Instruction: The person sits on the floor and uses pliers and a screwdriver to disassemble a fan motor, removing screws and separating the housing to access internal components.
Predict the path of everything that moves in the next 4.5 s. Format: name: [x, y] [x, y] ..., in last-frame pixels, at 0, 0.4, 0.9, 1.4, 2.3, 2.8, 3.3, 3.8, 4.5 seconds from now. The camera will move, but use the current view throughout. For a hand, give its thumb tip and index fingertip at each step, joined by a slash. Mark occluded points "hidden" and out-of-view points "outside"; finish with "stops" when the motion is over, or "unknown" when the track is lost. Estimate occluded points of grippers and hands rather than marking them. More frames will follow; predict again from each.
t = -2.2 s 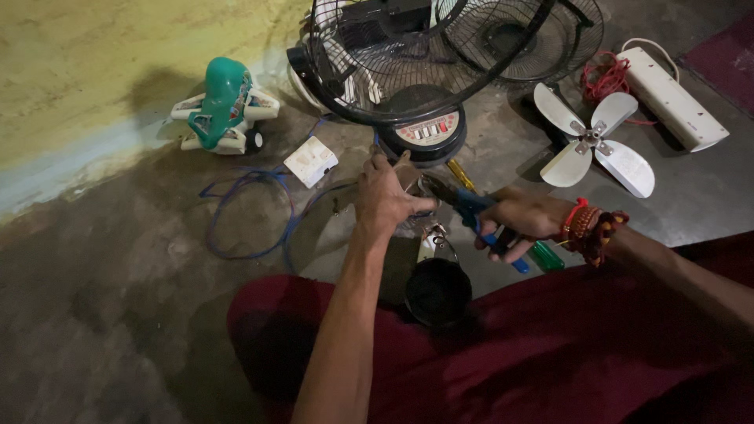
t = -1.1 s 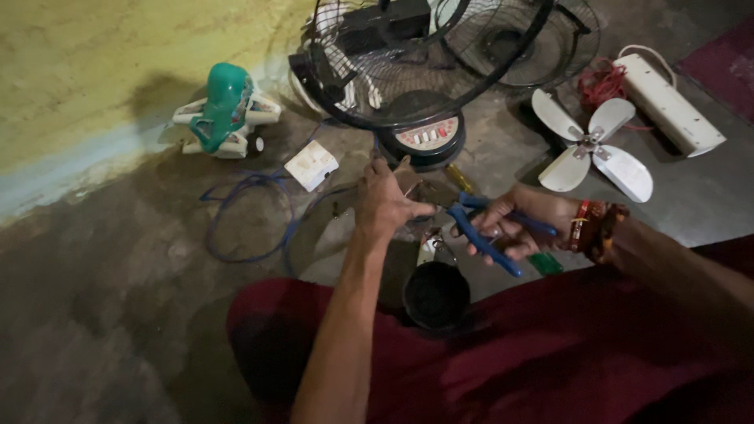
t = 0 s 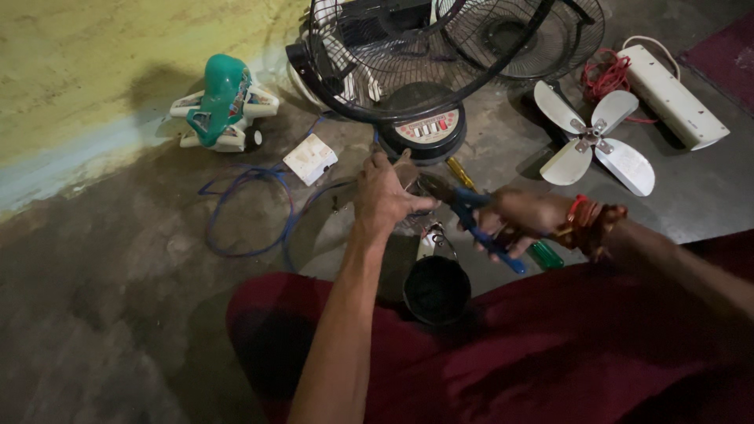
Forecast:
blue-handled pliers: [464, 204] [468, 206] [468, 204] [464, 201] [470, 203] [475, 214] [464, 268] stops
metal fan motor with wires and capacitor: [409, 186] [411, 187] [409, 185] [409, 184] [408, 181] [408, 183] [391, 177] [385, 176] [382, 178]
left hand: [433, 207]/[379, 156] [433, 206]/[376, 150] [433, 207]/[376, 154] [430, 206]/[379, 158] [436, 204]/[381, 157] [426, 197]/[383, 142] [391, 167]/[360, 160] [405, 198]/[353, 164] [400, 199]/[352, 169]
right hand: [478, 222]/[471, 226] [481, 221]/[482, 231] [478, 213]/[480, 223] [486, 223]/[500, 208] [478, 217]/[481, 231] [481, 227]/[485, 209] [427, 220]/[419, 218] [405, 227]/[402, 209] [419, 197]/[412, 182]

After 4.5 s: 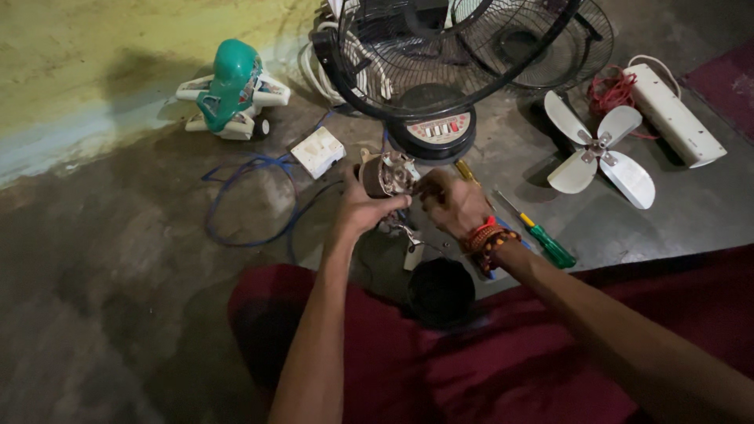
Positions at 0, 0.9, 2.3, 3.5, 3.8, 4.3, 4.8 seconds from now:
blue-handled pliers: [502, 226] [502, 226] [502, 226] [502, 226] [502, 226] [465, 216] [464, 212]
left hand: [405, 197]/[358, 165] [408, 199]/[387, 172] [408, 196]/[363, 168] [409, 198]/[361, 171] [408, 196]/[363, 170] [412, 196]/[369, 170] [413, 200]/[364, 164]
right hand: [427, 196]/[420, 180] [438, 198]/[429, 180] [417, 187]/[423, 185] [418, 190]/[424, 174] [417, 191]/[423, 184] [469, 254]/[488, 194] [473, 243]/[490, 207]

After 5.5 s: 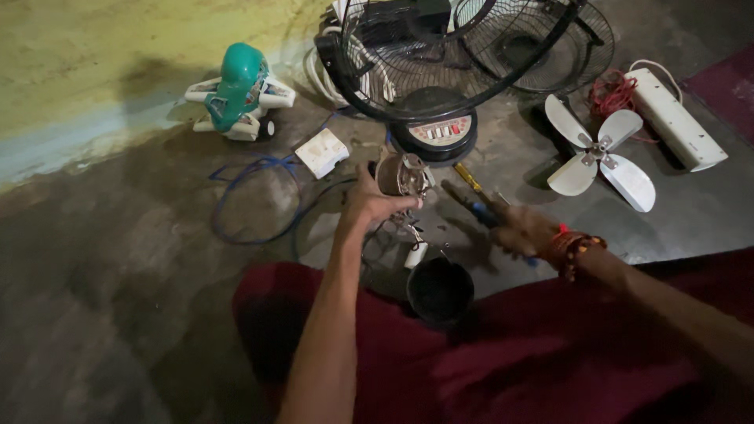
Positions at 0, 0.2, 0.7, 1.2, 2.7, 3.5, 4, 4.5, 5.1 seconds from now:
blue-handled pliers: [479, 210] [473, 208] [473, 209] [470, 212] [470, 214] [467, 212] [474, 210] [498, 234] [498, 234]
right hand: [495, 233]/[490, 211] [500, 229]/[491, 199] [499, 223]/[493, 185] [484, 232]/[487, 218] [487, 230]/[475, 215] [493, 227]/[483, 214] [486, 225]/[495, 212] [425, 200]/[434, 195] [424, 197]/[430, 195]

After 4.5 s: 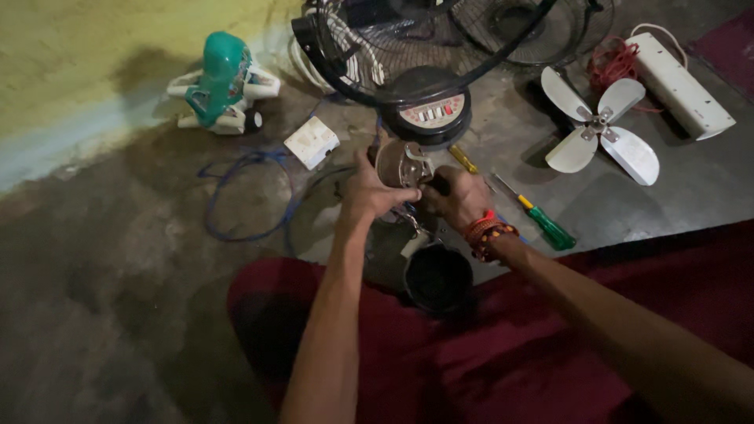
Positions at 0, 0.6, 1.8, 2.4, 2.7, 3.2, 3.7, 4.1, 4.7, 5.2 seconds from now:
blue-handled pliers: [500, 220] [500, 220] [500, 220] [500, 220] [471, 222] [469, 203] [470, 205] [473, 205] stops
right hand: [423, 188]/[433, 182] [422, 185]/[429, 182] [423, 186]/[428, 183] [424, 188]/[434, 177] [454, 224]/[466, 183] [479, 220]/[493, 189] [500, 231]/[498, 192] [501, 216]/[497, 186] [499, 207]/[496, 185] [496, 219]/[493, 190]

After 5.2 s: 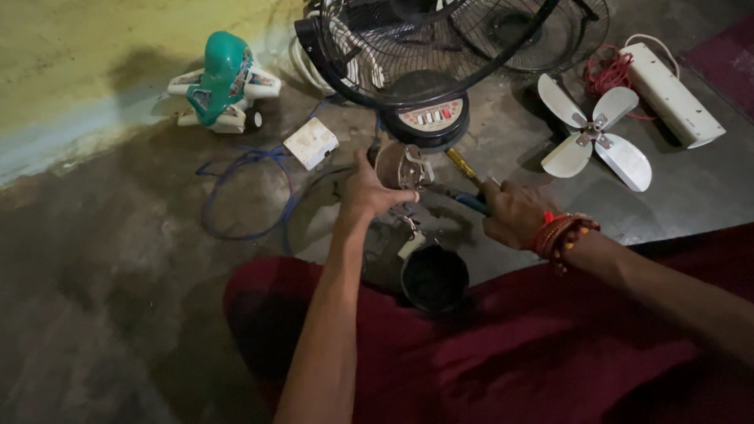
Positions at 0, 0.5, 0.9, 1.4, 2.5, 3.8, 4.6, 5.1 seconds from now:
black plastic motor cover: [435, 278] [435, 278] [435, 278] [435, 278] [435, 278] [468, 212] [470, 212] [459, 232]
left hand: [412, 198]/[364, 153] [411, 195]/[367, 154] [412, 194]/[367, 152] [414, 198]/[365, 148] [415, 203]/[367, 149] [440, 198]/[427, 196] [371, 241]/[368, 230] [400, 223]/[390, 203]
right hand: [490, 220]/[488, 192] [492, 216]/[487, 180] [492, 221]/[487, 196] [494, 226]/[489, 209] [487, 224]/[499, 211] [485, 182]/[478, 199] [479, 182]/[472, 206] [466, 200]/[458, 230]

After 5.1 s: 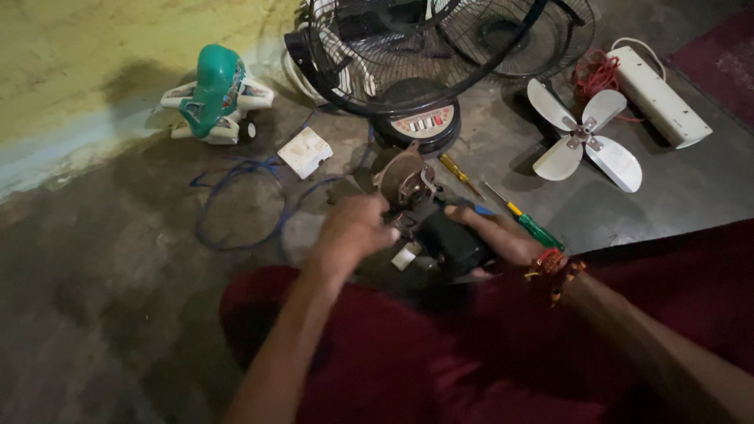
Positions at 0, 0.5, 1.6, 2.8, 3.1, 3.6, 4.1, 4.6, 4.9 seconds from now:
metal fan motor with wires and capacitor: [406, 181] [406, 181] [406, 181] [404, 179] [401, 174] [397, 169] [385, 170] [372, 205] [367, 212]
black plastic motor cover: [454, 240] [455, 253] [474, 242] [450, 221] [429, 206] [418, 195] [415, 187] [394, 179] [381, 173]
left hand: [395, 233]/[384, 213] [410, 230]/[410, 229] [414, 243]/[413, 222] [414, 207]/[411, 207] [392, 197]/[380, 178] [398, 187]/[370, 155] [381, 158]/[374, 167] [340, 163]/[349, 167] [342, 167]/[353, 185]
right hand: [459, 210]/[452, 239] [455, 222]/[451, 243] [466, 218]/[477, 251] [449, 197]/[457, 202] [435, 191]/[458, 191] [436, 175]/[451, 186] [415, 193]/[443, 172] [405, 166]/[420, 149] [395, 160]/[400, 153]

